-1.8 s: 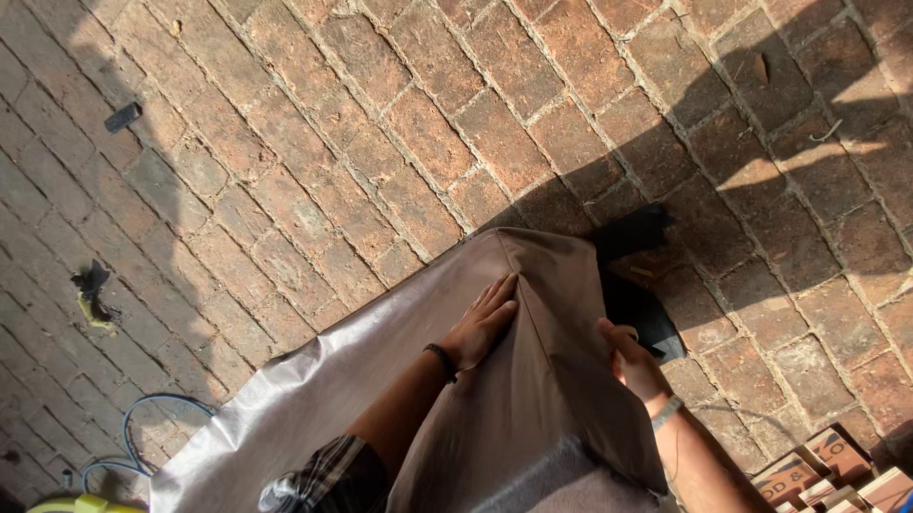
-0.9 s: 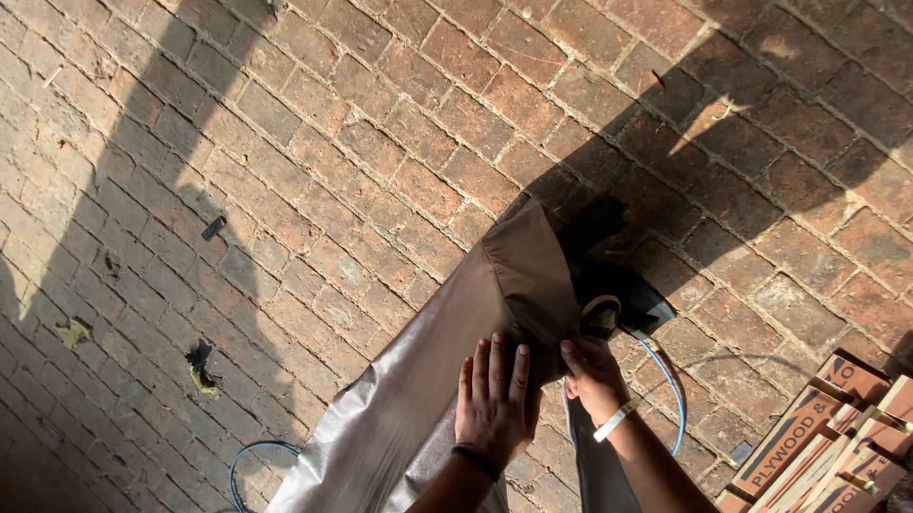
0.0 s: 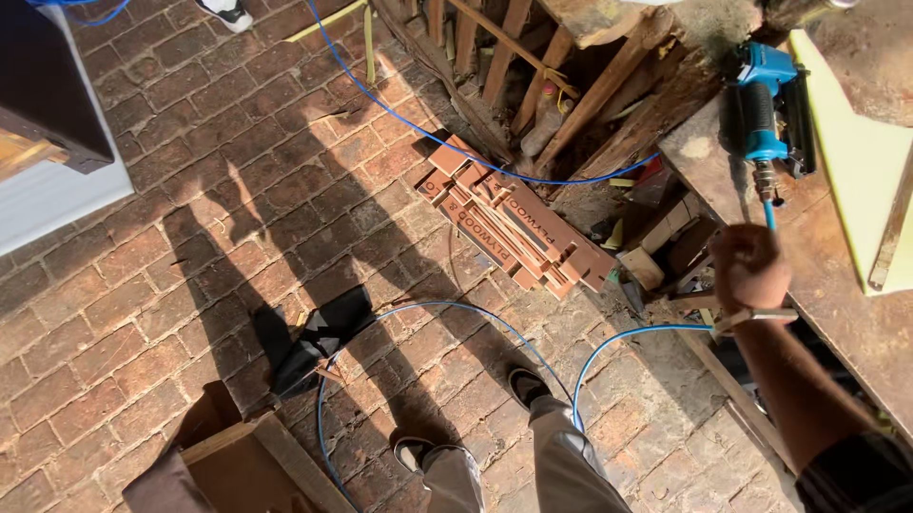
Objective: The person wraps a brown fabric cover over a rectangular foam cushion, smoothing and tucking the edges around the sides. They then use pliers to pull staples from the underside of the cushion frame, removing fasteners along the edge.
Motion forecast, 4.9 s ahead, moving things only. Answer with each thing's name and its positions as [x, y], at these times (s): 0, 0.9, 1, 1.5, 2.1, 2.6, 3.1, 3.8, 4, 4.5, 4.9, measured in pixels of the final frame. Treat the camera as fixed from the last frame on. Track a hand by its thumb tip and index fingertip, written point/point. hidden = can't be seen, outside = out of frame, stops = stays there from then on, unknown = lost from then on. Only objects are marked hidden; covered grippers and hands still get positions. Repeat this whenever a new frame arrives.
brown leatherette fabric cover: [171, 470] outside outside outside outside outside outside outside outside outside outside
foam-padded wooden cushion frame: [257, 477] [86, 362] [73, 363] outside outside outside outside [30, 222] [31, 213] [10, 219] outside
blue pneumatic staple gun: [766, 107] [531, 146] [436, 173] [154, 127] [73, 124] [107, 118] [143, 135] [128, 150] [131, 154] [156, 146] [218, 173]
right hand: [711, 237]/[720, 233] [507, 170]/[520, 143] [456, 191]/[460, 164] [186, 184]/[190, 179] [99, 181]/[111, 172] [110, 179]/[124, 174] [174, 179]/[174, 165] [166, 188]/[164, 182] [166, 191]/[169, 186] [189, 185]/[194, 180] [267, 197]/[277, 190]

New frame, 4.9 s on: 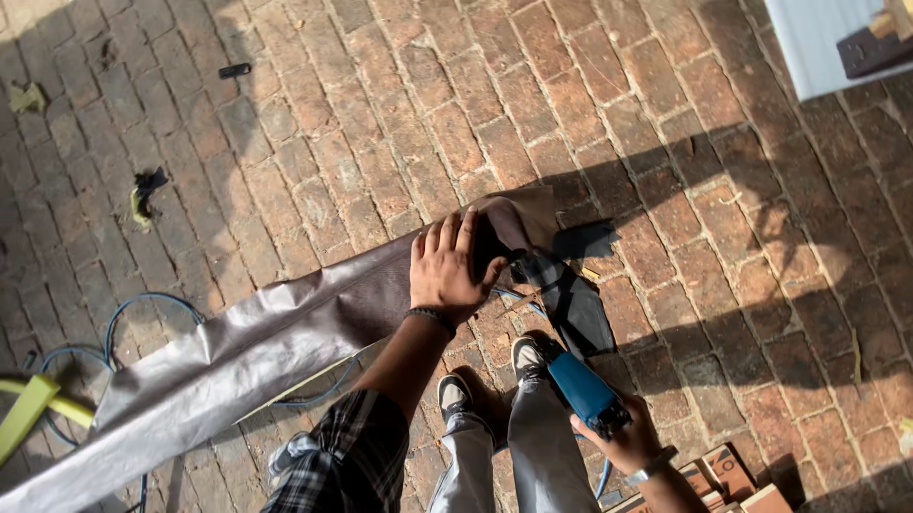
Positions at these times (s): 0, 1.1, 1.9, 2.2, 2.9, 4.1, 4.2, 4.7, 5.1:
brown leatherette fabric cover: [292, 342] [240, 355] [449, 276] [432, 261] hidden [502, 356] [486, 354] [504, 345] [638, 295]
foam-padded wooden cushion frame: [292, 378] [237, 392] [445, 321] [438, 328] hidden [450, 369] [448, 378] [521, 394] [643, 362]
blue pneumatic staple gun: [585, 390] [540, 416] outside outside outside outside outside outside hidden
left hand: [500, 262]/[468, 207] [374, 387]/[322, 322] [428, 366]/[375, 304] [447, 366]/[417, 293] unknown
right hand: [579, 418]/[594, 416] [535, 458]/[546, 438] outside outside outside outside outside unknown

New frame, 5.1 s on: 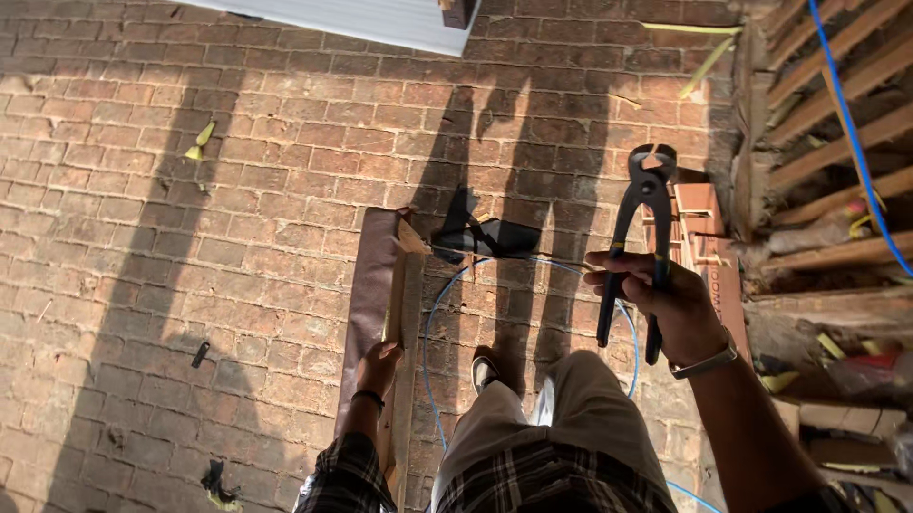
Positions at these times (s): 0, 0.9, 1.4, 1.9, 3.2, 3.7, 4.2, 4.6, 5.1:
brown leatherette fabric cover: [364, 321] [291, 362] [264, 349] [294, 346] [311, 315] [317, 312] [321, 311] [319, 306] [325, 298]
foam-padded wooden cushion frame: [397, 342] [306, 377] [279, 356] [351, 289] [350, 313] [349, 310] [351, 307] [350, 304] [354, 295]
blue-handled pincer pliers: [638, 242] [440, 135] [408, 164] [384, 227] [351, 307] [385, 277] [383, 281] [386, 275] [402, 281]
left hand: [399, 350]/[392, 341] [399, 281]/[380, 279] [362, 272]/[349, 267] [319, 281]/[325, 282] [307, 296]/[305, 294] [303, 291]/[300, 300] [301, 290]/[299, 303] stops
right hand: [629, 284]/[610, 265] [478, 185]/[460, 189] [452, 189]/[444, 201] [417, 242]/[414, 253] [362, 321]/[363, 324] [405, 292]/[402, 299] [395, 303]/[397, 299] [401, 300]/[399, 301] [418, 306]/[413, 312]

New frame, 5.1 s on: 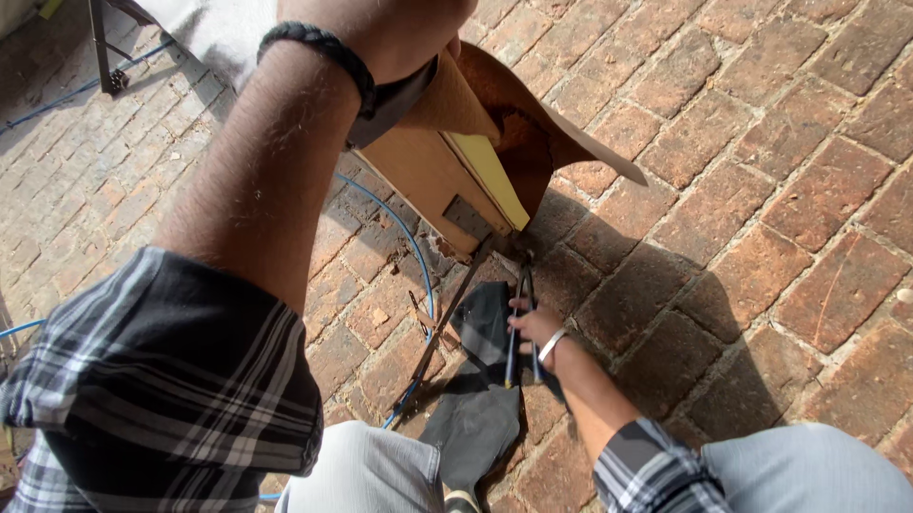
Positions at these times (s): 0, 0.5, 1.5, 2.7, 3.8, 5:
brown leatherette fabric cover: [421, 83] [422, 61] [422, 63] [381, 55] stops
foam-padded wooden cushion frame: [431, 174] [430, 154] [430, 154] [438, 151] [434, 146] [424, 141]
blue-handled pincer pliers: [522, 311] [549, 247] [551, 235] [541, 236] [544, 226] [558, 249]
left hand: outside/[427, 8] outside outside outside [436, 196]/[431, 186] [444, 196]/[434, 186]
right hand: [508, 315]/[505, 301] [571, 276]/[550, 263] [583, 252]/[571, 259] [551, 250]/[556, 252] [579, 249]/[564, 241] [560, 277]/[558, 273]

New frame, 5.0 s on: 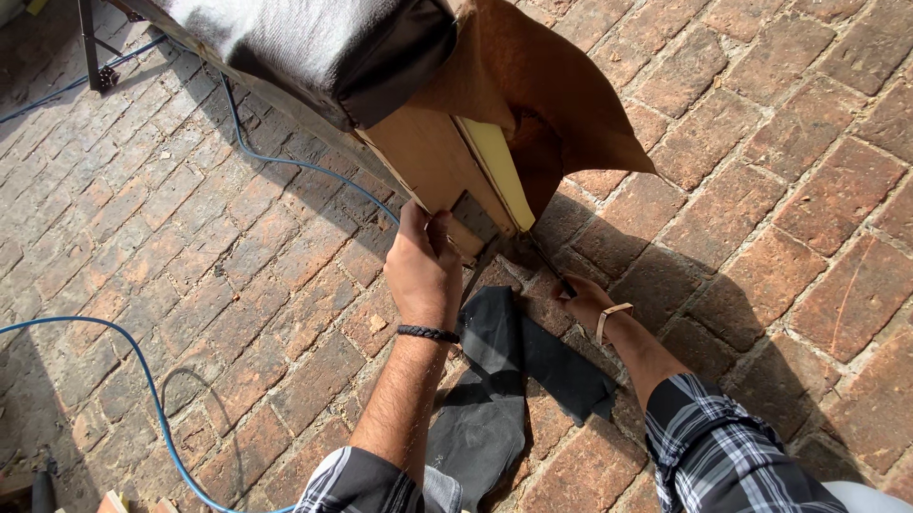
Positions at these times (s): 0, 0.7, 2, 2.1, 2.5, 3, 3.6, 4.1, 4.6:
blue-handled pincer pliers: [553, 271] [541, 290] [549, 290] [544, 291] [547, 287] [558, 279] [543, 290] [537, 276] [534, 270]
right hand: [556, 299]/[553, 295] [525, 307]/[529, 303] [540, 308]/[539, 303] [535, 306]/[537, 302] [538, 302]/[533, 294] [552, 299]/[546, 291] [531, 302]/[533, 298] [532, 306]/[536, 300] [535, 303]/[538, 292]

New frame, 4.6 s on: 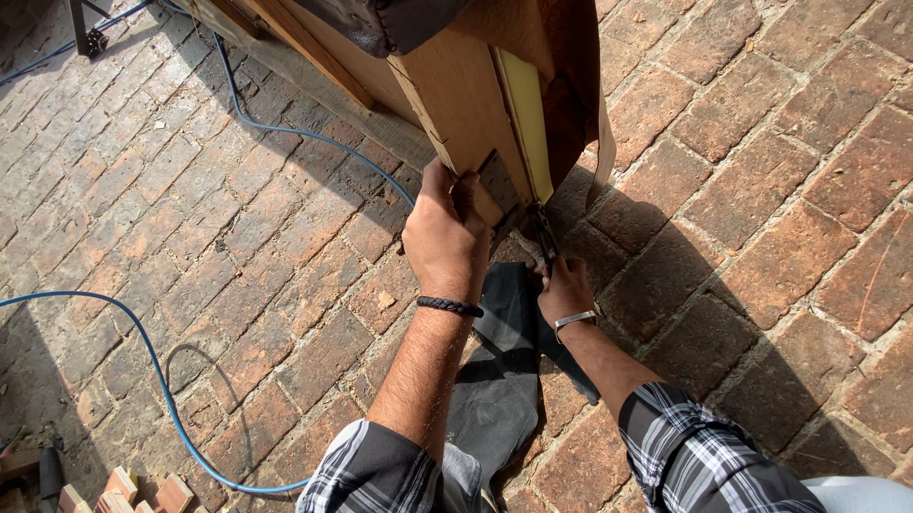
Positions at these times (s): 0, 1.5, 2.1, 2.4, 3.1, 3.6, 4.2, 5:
foam-padded wooden cushion frame: [435, 97] [393, 93] [365, 80] [366, 65] [364, 60] [357, 54] [357, 45] [354, 43]
blue-handled pincer pliers: [546, 245] [526, 304] [528, 339] [485, 324] [449, 299] [511, 284] [504, 285] [517, 272]
left hand: [464, 178]/[450, 160] [444, 173]/[454, 176] [465, 173]/[474, 174] [472, 177]/[479, 177] [467, 166]/[476, 167] [466, 156]/[474, 160] [470, 154]/[481, 158] [469, 148]/[477, 148]
right hand: [547, 279]/[550, 267] [517, 339]/[515, 328] [520, 373]/[510, 347] [498, 369]/[487, 350] [443, 287]/[427, 293] [502, 279]/[489, 280] [531, 258]/[510, 281] [526, 317]/[514, 286]

